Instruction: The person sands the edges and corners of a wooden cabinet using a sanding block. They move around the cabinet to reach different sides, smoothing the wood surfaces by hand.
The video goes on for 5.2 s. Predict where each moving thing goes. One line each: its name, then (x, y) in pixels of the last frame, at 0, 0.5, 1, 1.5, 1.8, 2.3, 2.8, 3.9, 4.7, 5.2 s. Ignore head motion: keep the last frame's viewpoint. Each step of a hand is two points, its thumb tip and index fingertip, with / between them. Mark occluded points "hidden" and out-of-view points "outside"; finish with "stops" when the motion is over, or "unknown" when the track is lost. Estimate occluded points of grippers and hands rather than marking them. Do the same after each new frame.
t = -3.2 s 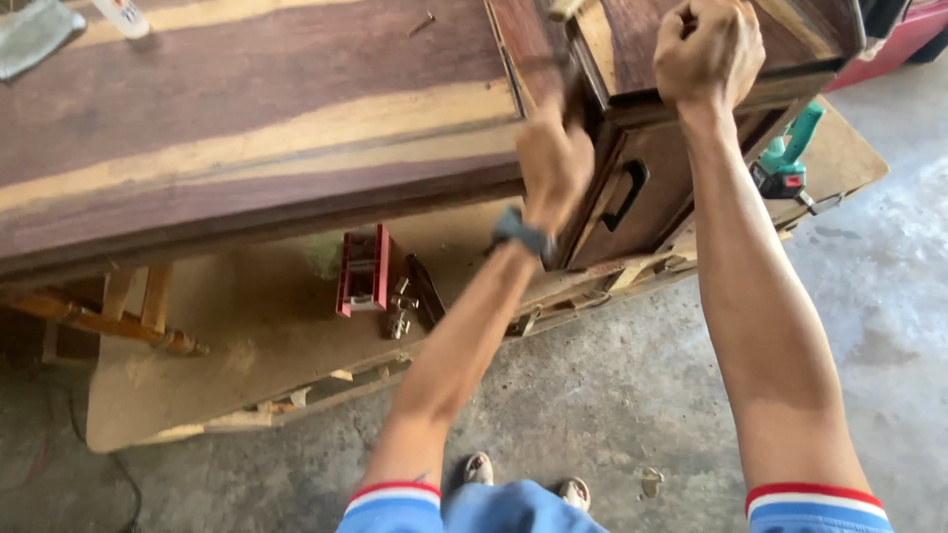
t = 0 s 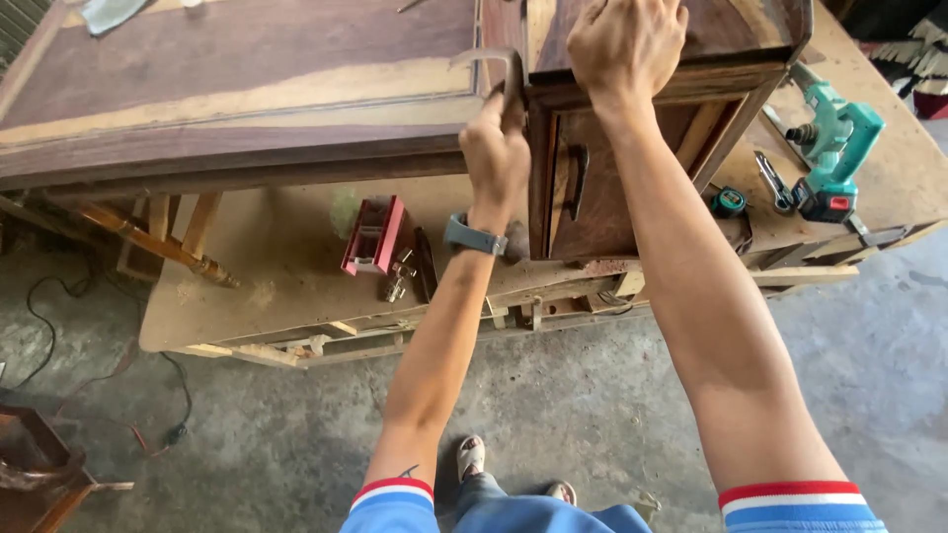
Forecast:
folded brown sandpaper sheet: (501, 74) (529, 141) (523, 205) (635, 193) (621, 92) (547, 79) (654, 57) (798, 45) (747, 67) (708, 93)
left hand: (518, 105)/(523, 94) (518, 173)/(525, 180) (488, 216)/(508, 208) (497, 131)/(501, 119) (491, 139)/(520, 81) (485, 136)/(525, 85) (478, 126)/(518, 85) (532, 76)/(545, 62) (525, 68)/(534, 44) (528, 78)/(537, 50)

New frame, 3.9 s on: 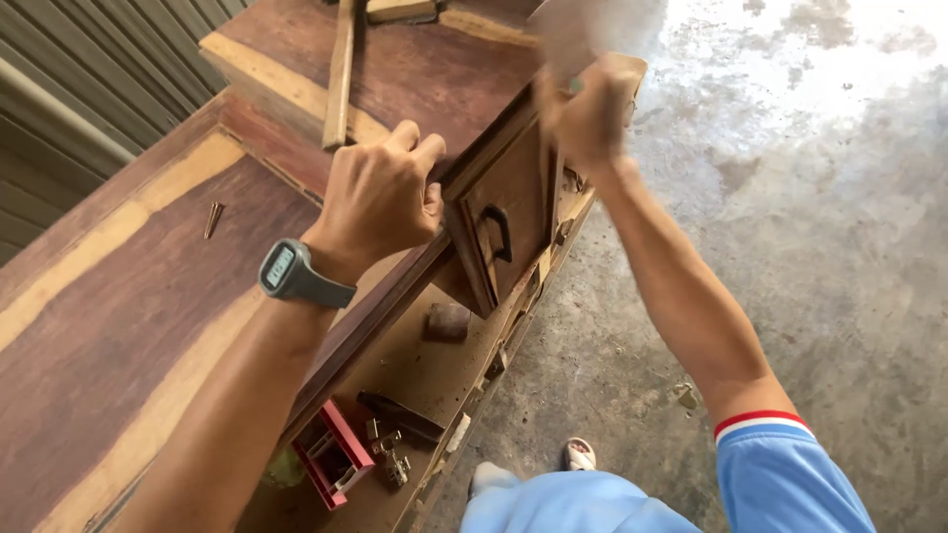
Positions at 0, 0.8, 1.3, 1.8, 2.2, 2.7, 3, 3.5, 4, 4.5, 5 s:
folded brown sandpaper sheet: (572, 33) (573, 63) (555, 97) (537, 67) (510, 71) (517, 76) (452, 150) (525, 70) (466, 129) (450, 136) (554, 47)
left hand: (424, 184)/(424, 167) (412, 184)/(407, 161) (417, 190)/(411, 164) (416, 186)/(408, 158) (413, 185)/(407, 159) (416, 186)/(408, 153) (430, 192)/(411, 127) (434, 195)/(414, 123) (422, 187)/(409, 118) (401, 175)/(405, 120) (419, 193)/(406, 121)
right hand: (551, 81)/(557, 79) (543, 79)/(547, 90) (530, 110)/(538, 106) (519, 98)/(533, 97) (511, 124)/(519, 114) (534, 101)/(498, 70) (442, 200)/(430, 146) (488, 122)/(480, 85) (469, 166)/(450, 129) (459, 173)/(437, 145) (528, 90)/(512, 55)

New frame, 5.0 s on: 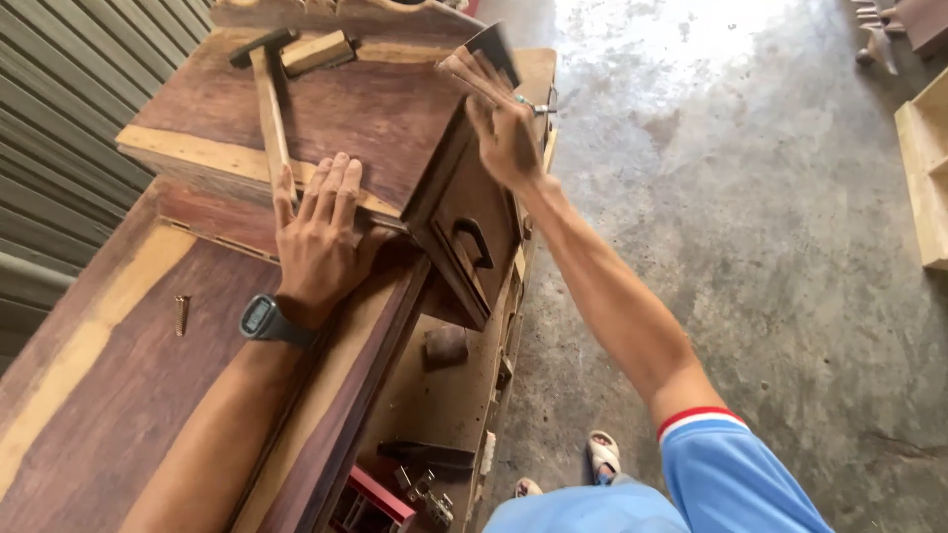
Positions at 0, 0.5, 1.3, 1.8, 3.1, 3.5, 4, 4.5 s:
folded brown sandpaper sheet: (483, 59) (484, 72) (481, 56) (485, 101) (510, 246) (516, 226) (511, 99) (502, 118)
left hand: (393, 229)/(359, 164) (394, 230)/(362, 163) (393, 233)/(359, 169) (398, 236)/(360, 165) (394, 243)/(355, 168) (394, 242)/(356, 169) (387, 227)/(359, 174) (377, 221)/(349, 182)
right hand: (469, 104)/(446, 76) (469, 110)/(454, 71) (476, 68)/(478, 115) (471, 171)/(467, 185) (507, 258)/(508, 215) (510, 235)/(508, 204) (497, 135)/(503, 95) (505, 184)/(503, 118)

